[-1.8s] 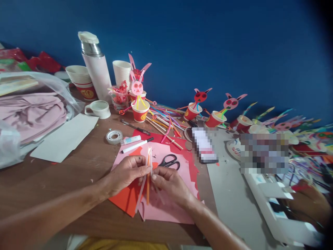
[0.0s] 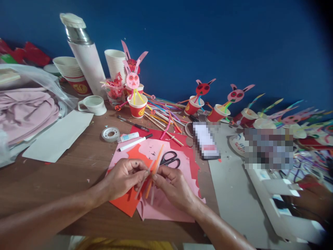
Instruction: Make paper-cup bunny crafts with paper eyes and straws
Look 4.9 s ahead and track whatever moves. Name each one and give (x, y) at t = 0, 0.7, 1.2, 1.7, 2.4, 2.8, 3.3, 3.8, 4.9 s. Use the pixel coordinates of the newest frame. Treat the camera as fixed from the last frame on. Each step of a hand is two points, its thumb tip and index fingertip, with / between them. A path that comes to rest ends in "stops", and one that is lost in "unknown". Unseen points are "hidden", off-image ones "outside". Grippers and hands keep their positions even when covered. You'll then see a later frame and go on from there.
bunch of orange and pale pink straws: (152, 174) (152, 175) (153, 174) (151, 174) (147, 179) (145, 173) (144, 171) (144, 179) (144, 194)
left hand: (151, 173)/(147, 178) (151, 174)/(146, 178) (151, 174)/(146, 177) (153, 172)/(149, 173) (152, 170)/(149, 175) (149, 163)/(144, 171) (148, 162)/(144, 170) (150, 170)/(144, 178) (152, 183)/(146, 193)
right hand: (153, 176)/(157, 185) (153, 177)/(157, 188) (155, 174)/(162, 184) (153, 177)/(157, 186) (153, 180)/(161, 192) (152, 181)/(152, 181) (153, 179)/(150, 174) (155, 183)/(147, 182) (157, 176)/(154, 176)

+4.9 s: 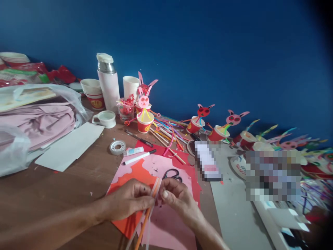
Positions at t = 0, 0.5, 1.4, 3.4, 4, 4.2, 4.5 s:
bunch of orange and pale pink straws: (148, 212) (155, 225) (174, 220) hidden (173, 228) (159, 205) (146, 181)
left hand: (156, 201)/(149, 211) (160, 203)/(149, 215) (156, 202)/(150, 206) (134, 165)/(143, 158) (121, 135)/(122, 138) (119, 129)/(121, 133) (105, 110)/(110, 114)
right hand: (162, 193)/(158, 194) (159, 192)/(158, 198) (169, 182)/(168, 187) (184, 178)/(181, 181) (176, 173)/(170, 175) unknown

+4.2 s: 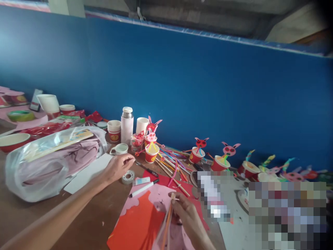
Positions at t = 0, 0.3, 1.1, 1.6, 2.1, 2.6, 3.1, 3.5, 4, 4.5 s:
bunch of orange and pale pink straws: (163, 223) (152, 219) stops
red paper cup with yellow emblem: hidden hidden hidden (142, 122) (140, 96) (154, 182) (155, 197) (142, 194) (138, 185) (131, 175)
black-handled scissors: (176, 217) (176, 217) (176, 217) (176, 217) (176, 217) (176, 217) (176, 217) (172, 219) (172, 217) (191, 239)
left hand: (134, 159)/(134, 162) (125, 145)/(128, 147) unknown

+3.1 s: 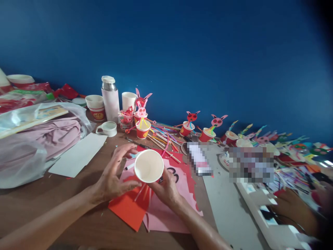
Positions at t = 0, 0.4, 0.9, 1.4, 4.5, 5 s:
red paper cup with yellow emblem: (149, 167) (136, 166) (131, 159) (122, 150) (128, 154) (128, 154)
black-handled scissors: (171, 176) (166, 182) (166, 181) (183, 193) (143, 169) (149, 169)
left hand: (141, 181)/(135, 150) (139, 181)/(138, 153) (126, 165)/(136, 154) (110, 149)/(124, 153) (121, 138)/(130, 144) (122, 137)/(132, 144)
right hand: (147, 180)/(149, 166) (165, 175)/(161, 175) (174, 180)/(164, 176) (196, 196)/(190, 198) (133, 174)/(137, 174) (136, 175)/(139, 175)

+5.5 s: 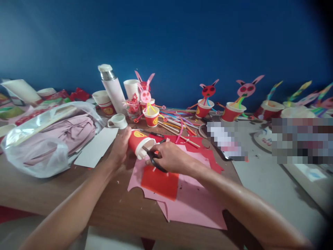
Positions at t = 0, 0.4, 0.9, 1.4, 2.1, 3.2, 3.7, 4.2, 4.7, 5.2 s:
red paper cup with yellow emblem: (140, 144) (139, 142) (139, 141) (139, 144) (140, 140) hidden (144, 140) (148, 146) (131, 130) (131, 130)
black-handled scissors: (152, 157) (150, 159) (153, 156) (152, 158) (155, 154) (156, 133) (161, 130) (156, 129) (161, 126) (158, 136)
left hand: (130, 125)/(137, 130) (129, 126)/(136, 128) (125, 125)/(136, 124) (128, 126)/(134, 123) (131, 129)/(136, 129) unknown
right hand: (149, 159)/(151, 159) (151, 159)/(149, 155) (137, 155)/(143, 159) (155, 155)/(152, 153) (158, 152)/(155, 149) (150, 142)/(149, 129) (155, 132)/(156, 123) (160, 138)/(156, 132) (159, 129)/(157, 129) (156, 141)/(160, 147)

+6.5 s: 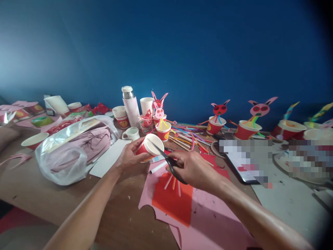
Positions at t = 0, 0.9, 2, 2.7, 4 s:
right hand: (172, 165)/(169, 166) (170, 167)/(168, 166) (168, 167)/(165, 164) (172, 165)/(168, 161) (164, 166)/(162, 161)

